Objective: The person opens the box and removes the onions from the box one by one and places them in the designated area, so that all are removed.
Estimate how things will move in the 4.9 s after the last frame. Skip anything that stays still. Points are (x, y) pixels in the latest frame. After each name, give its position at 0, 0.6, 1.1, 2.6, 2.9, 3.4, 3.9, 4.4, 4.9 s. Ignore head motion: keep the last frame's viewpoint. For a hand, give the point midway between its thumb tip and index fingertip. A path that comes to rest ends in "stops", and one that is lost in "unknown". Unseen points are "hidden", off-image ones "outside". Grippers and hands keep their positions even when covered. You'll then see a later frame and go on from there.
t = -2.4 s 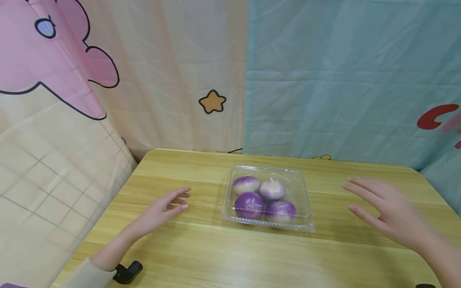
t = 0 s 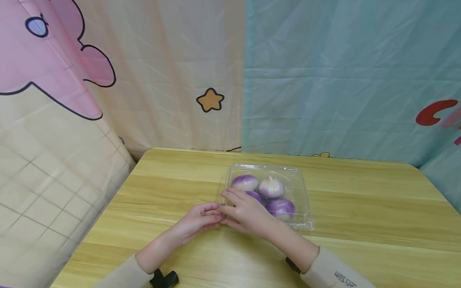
left hand: (220, 214) (222, 215) (222, 216) (225, 217) (225, 218) (223, 215) (220, 215) (234, 230) (268, 229)
right hand: (218, 217) (219, 217) (221, 217) (221, 216) (221, 213) (221, 214) (235, 203) (279, 212) (294, 215)

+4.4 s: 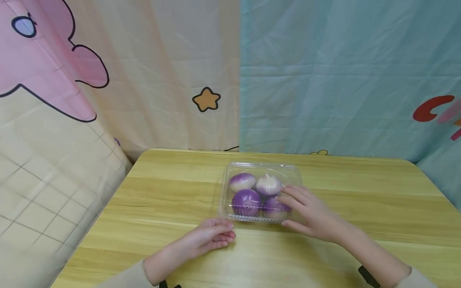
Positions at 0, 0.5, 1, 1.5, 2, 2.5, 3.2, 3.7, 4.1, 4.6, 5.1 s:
left hand: (232, 231) (267, 229) (285, 229) (290, 227) (284, 226) (285, 227) (301, 226) stops
right hand: (278, 212) (293, 215) (300, 213) (300, 215) (301, 217) (301, 219) (301, 218) (302, 217) (302, 221) (312, 221) (310, 222)

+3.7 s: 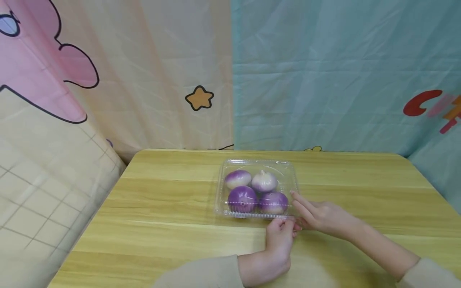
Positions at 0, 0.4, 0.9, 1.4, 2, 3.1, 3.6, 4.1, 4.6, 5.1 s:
left hand: (297, 221) (296, 221) (296, 223) (297, 222) (297, 220) (297, 221) (297, 220) (295, 219) (276, 219) (242, 219)
right hand: (297, 212) (297, 215) (307, 215) (305, 216) (306, 216) (306, 208) (307, 212) (311, 208) (306, 195) (306, 177)

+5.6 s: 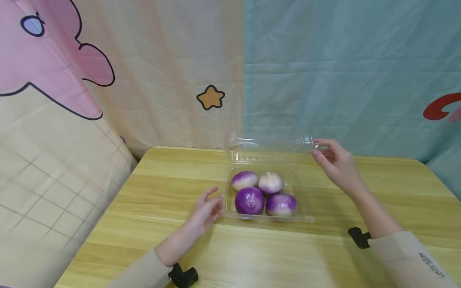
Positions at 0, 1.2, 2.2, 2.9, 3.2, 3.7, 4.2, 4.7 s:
left hand: (219, 195) (226, 187) stops
right hand: (313, 150) (304, 147) (313, 150) (305, 171) (293, 175) (276, 181) (271, 182) (269, 182)

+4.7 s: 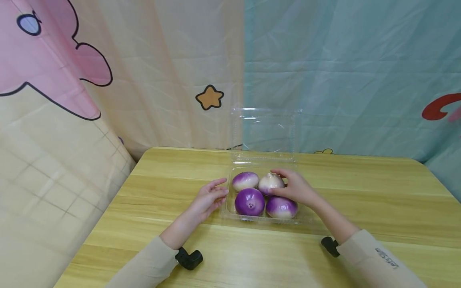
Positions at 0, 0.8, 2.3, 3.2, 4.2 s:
mostly white onion with purple base: (272, 184) (271, 184) (275, 181) (293, 174) (310, 174)
right hand: (269, 182) (267, 183) (273, 179) (291, 172) (309, 172)

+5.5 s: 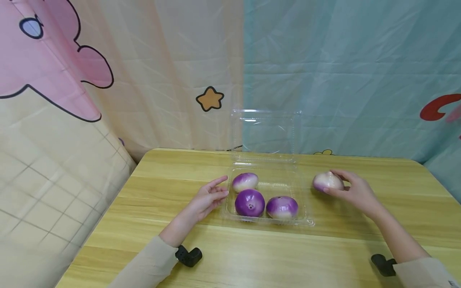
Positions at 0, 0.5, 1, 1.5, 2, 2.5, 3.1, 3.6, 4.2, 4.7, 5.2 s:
right hand: (328, 180) (330, 180) (328, 176) (328, 173) (328, 172) (330, 172) (334, 175) (320, 183) (306, 190) (294, 195) (289, 198)

